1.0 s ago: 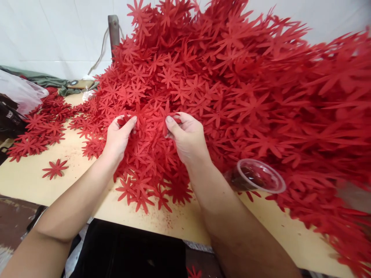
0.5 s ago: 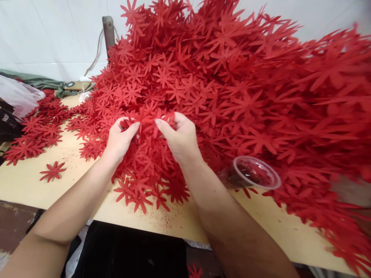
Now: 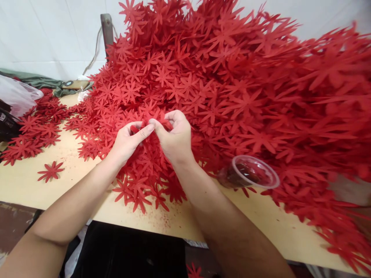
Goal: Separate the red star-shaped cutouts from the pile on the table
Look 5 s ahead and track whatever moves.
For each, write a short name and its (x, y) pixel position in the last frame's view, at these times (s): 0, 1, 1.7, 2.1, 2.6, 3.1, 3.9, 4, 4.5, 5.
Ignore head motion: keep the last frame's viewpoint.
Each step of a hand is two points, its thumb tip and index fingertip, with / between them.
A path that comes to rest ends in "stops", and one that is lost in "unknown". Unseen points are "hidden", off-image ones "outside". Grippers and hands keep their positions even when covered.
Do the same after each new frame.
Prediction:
small stack of red star-shaped cutouts: (150, 121) (150, 122) (148, 122) (169, 114) (130, 119) (133, 120) (132, 116) (134, 114) (149, 110) (150, 109)
red star-shaped cutout: hidden hidden (138, 115) (127, 105) hidden hidden hidden hidden hidden hidden
left hand: (158, 127)/(148, 129) (156, 127)/(148, 124) (135, 118)/(129, 120) (124, 112)/(116, 113) (128, 114)/(126, 110) (122, 107)/(131, 118) (135, 119)/(125, 120) (138, 121)/(130, 117) (126, 118)/(121, 119) (126, 112)/(119, 127)
right hand: (150, 121)/(163, 121) (153, 115)/(157, 136) (146, 119)/(151, 129) (158, 114)/(167, 103) (120, 127)/(126, 109) (128, 128)/(128, 114) (128, 119)/(134, 120) (132, 115)/(138, 117) (144, 109)/(150, 114) (146, 110)/(151, 113)

